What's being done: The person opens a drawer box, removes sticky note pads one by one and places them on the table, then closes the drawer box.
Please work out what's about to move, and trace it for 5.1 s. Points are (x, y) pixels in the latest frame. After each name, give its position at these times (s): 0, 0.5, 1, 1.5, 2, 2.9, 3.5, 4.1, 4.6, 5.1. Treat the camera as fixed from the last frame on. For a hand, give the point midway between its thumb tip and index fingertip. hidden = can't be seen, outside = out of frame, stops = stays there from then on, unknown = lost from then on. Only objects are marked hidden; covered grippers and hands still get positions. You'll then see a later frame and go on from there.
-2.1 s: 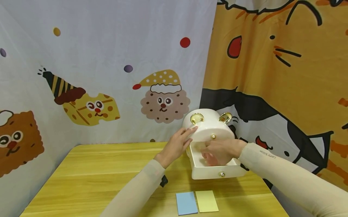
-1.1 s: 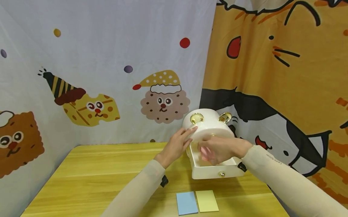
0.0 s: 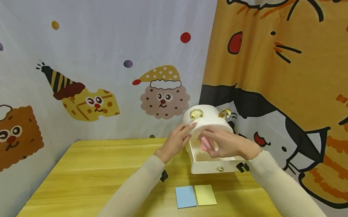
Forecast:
pink sticky note pad: (207, 144) (206, 144) (205, 150) (203, 156) (201, 162) (197, 175) (195, 184) (192, 195) (191, 208) (189, 214)
right hand: (205, 147) (204, 148) (203, 152) (200, 158) (198, 166) (195, 180) (192, 190) (190, 200) (185, 214) outside

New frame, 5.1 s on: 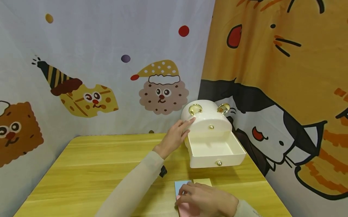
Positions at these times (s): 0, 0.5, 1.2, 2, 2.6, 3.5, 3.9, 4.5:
right hand: (181, 216) outside outside outside outside (183, 200) (191, 179) (211, 165)

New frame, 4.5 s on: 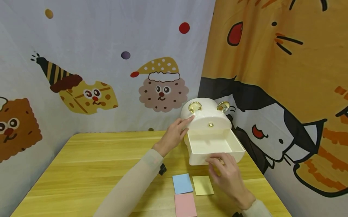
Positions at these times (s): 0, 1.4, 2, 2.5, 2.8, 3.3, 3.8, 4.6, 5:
white rectangular drawer with gold knob: (215, 152) (212, 143) (211, 140) (209, 138) stops
right hand: (210, 162) (213, 150) (210, 144) (208, 140) (207, 138) (206, 137) (209, 141) (206, 147) (206, 149)

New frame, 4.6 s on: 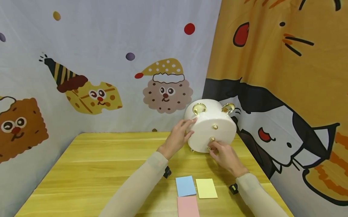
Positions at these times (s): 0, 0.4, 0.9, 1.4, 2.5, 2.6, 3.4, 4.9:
white curved drawer with gold knob: (207, 148) (207, 148) (208, 149) (208, 148) (210, 151) (210, 152) (212, 155) (216, 161)
right hand: (210, 150) (210, 151) (209, 151) (210, 152) (212, 158) (212, 159) (214, 165) (218, 176)

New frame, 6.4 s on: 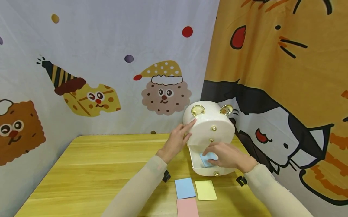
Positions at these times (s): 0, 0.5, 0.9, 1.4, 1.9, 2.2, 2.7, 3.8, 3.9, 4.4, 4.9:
blue sticky note pad: (209, 159) (208, 160) (207, 160) (206, 159) (206, 159) (206, 160) (206, 160) (206, 158) (206, 158) (206, 154) (208, 152)

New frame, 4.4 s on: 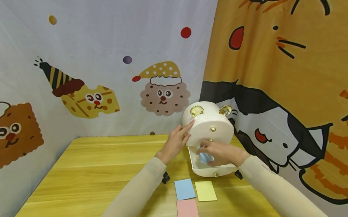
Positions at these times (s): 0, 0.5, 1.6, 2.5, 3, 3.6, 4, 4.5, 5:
blue sticky note pad: (206, 156) (207, 154) (209, 159) (208, 175) (208, 187) (210, 200) (210, 197) (210, 198) (212, 209)
right hand: (204, 161) (206, 159) (207, 166) (204, 181) (204, 193) (205, 205) (205, 203) (206, 204) (206, 215)

